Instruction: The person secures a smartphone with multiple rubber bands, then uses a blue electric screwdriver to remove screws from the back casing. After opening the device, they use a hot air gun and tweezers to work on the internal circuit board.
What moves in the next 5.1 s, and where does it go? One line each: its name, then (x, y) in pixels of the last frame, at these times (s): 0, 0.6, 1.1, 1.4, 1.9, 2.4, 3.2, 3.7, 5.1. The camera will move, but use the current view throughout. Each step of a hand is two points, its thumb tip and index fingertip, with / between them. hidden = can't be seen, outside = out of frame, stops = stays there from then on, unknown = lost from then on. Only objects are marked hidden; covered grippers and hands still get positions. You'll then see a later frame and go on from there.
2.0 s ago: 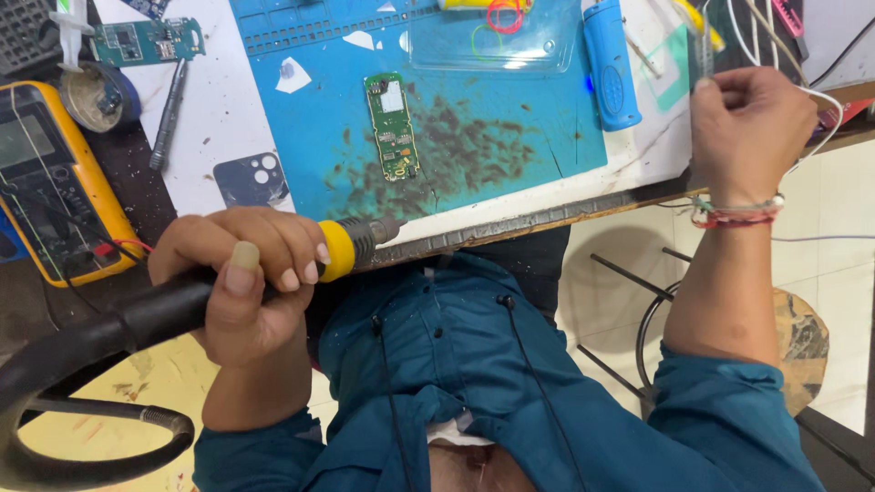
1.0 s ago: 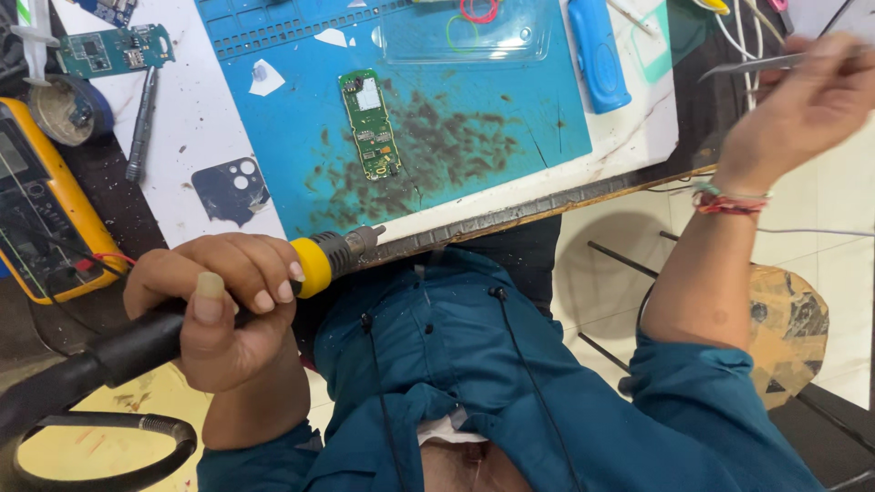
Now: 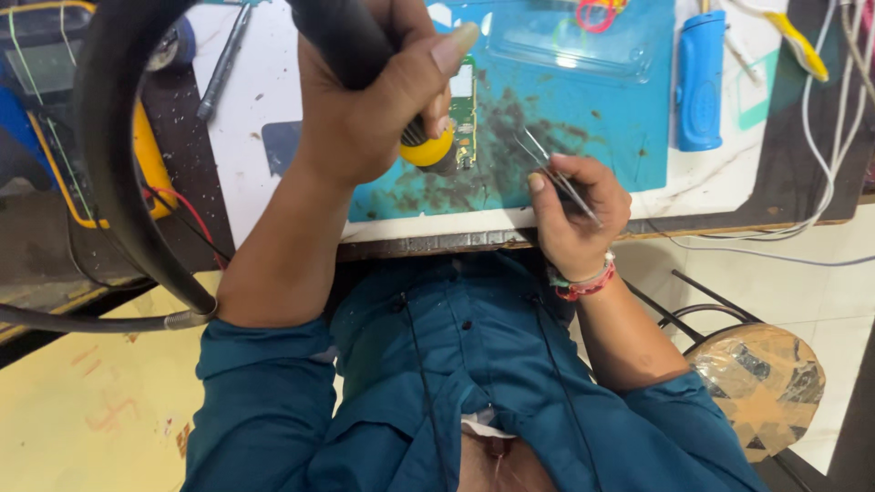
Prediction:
metal tweezers: (561, 179) (552, 197) (547, 193) (548, 190) (591, 16) (567, 93) (533, 199) (518, 214) hidden
clear plastic tray: (571, 41) (571, 41) (571, 41) (571, 41) (557, 29) hidden hidden hidden hidden
left hand: (453, 44)/(423, 83) (443, 47)/(412, 89) (448, 46)/(410, 88) (448, 46)/(410, 88) (442, 41)/(406, 82) (447, 53)/(410, 87) (442, 49)/(416, 98) (442, 46)/(416, 104) (432, 9)/(441, 39)
right hand: (541, 177)/(559, 162) (535, 184)/(547, 173) (526, 181)/(540, 171) (526, 180)/(538, 167) (548, 68)/outside outside (514, 193)/(524, 171) (496, 203)/(503, 189) (207, 413)/(177, 385)

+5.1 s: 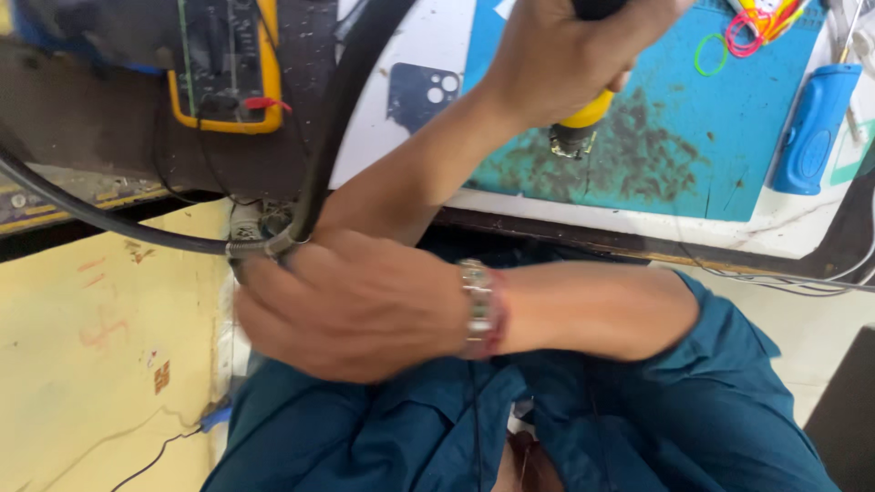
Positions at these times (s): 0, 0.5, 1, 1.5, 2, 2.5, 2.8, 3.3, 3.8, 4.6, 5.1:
hot air gun with black handle and yellow collar: (595, 41) (608, 40) (593, 69) (606, 74) (629, 81) (622, 89) (615, 82) (614, 76) (615, 82) (603, 84) (601, 62)
metal tweezers: hidden hidden hidden (660, 235) (612, 235) (613, 230) (612, 229) (609, 227) (606, 228) (686, 279) (781, 236)
left hand: outside/(668, 29) outside/(677, 19) (634, 22)/(614, 63) (687, 55)/(666, 84) (715, 93)/(651, 122) (695, 87)/(655, 115) (698, 87)/(632, 115) (699, 82)/(616, 115) (695, 95)/(639, 110) (673, 88)/(635, 103) (669, 55)/(616, 74)
right hand: (292, 330)/(271, 293) (153, 193)/(162, 174) (269, 397)/(230, 347) (633, 220)/(650, 205) (589, 221)/(611, 209) (589, 214)/(610, 203) (593, 214)/(609, 203) (587, 215)/(605, 205) (586, 215)/(604, 204) (689, 231)/(692, 222) (723, 211)/(792, 212)

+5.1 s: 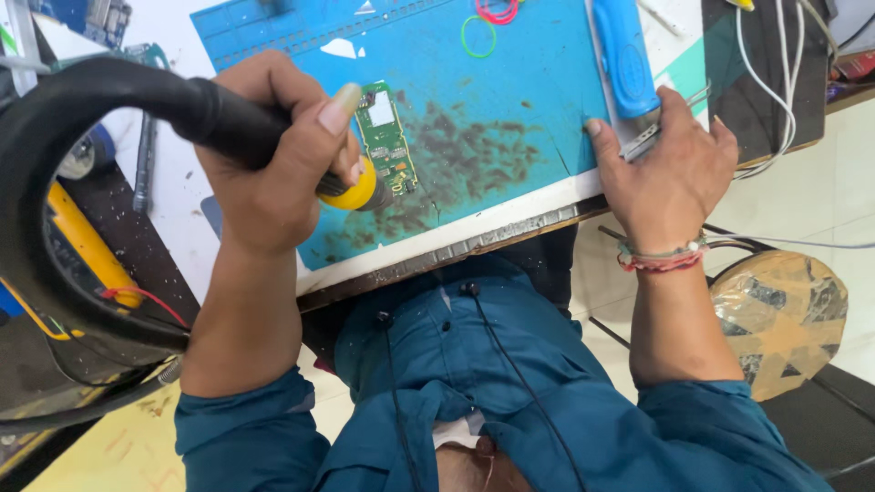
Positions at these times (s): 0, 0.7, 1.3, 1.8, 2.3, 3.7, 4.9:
metal tweezers: (663, 124) (788, 76) (747, 78) (719, 9) (619, 66) (474, 216) (463, 217)
blue electric screwdriver: (623, 53) outside (689, 5) outside (668, 22) (590, 84) (590, 84)
left hand: (336, 102)/(311, 140) (346, 115)/(318, 157) (354, 113)/(326, 156) (356, 117)/(328, 159) (364, 120)/(334, 151) (360, 113)/(328, 173) (348, 122)/(358, 148)
right hand: (595, 131)/(663, 94) (795, 7)/(742, 53) (744, 18)/(738, 51) (679, 13)/outside (598, 51)/(597, 35) (455, 221)/(452, 202) (443, 223)/(441, 207)

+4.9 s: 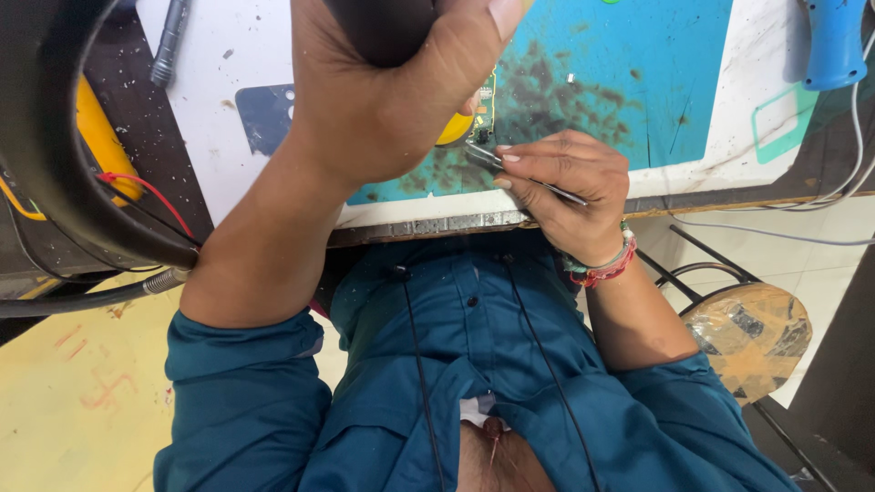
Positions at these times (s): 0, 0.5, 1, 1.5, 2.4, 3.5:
metal tweezers: (528, 176) (530, 173) (528, 171) (526, 200) (515, 195) (521, 185)
left hand: (481, 17)/(480, 55) (483, 19)/(496, 40) (490, 13)/(497, 41) (501, 14)/(497, 52) stops
right hand: (501, 179)/(508, 160) (505, 175)/(512, 155) (502, 175)/(511, 154) (504, 200)/(520, 186) (498, 196)/(503, 184) (503, 181)/(505, 167)

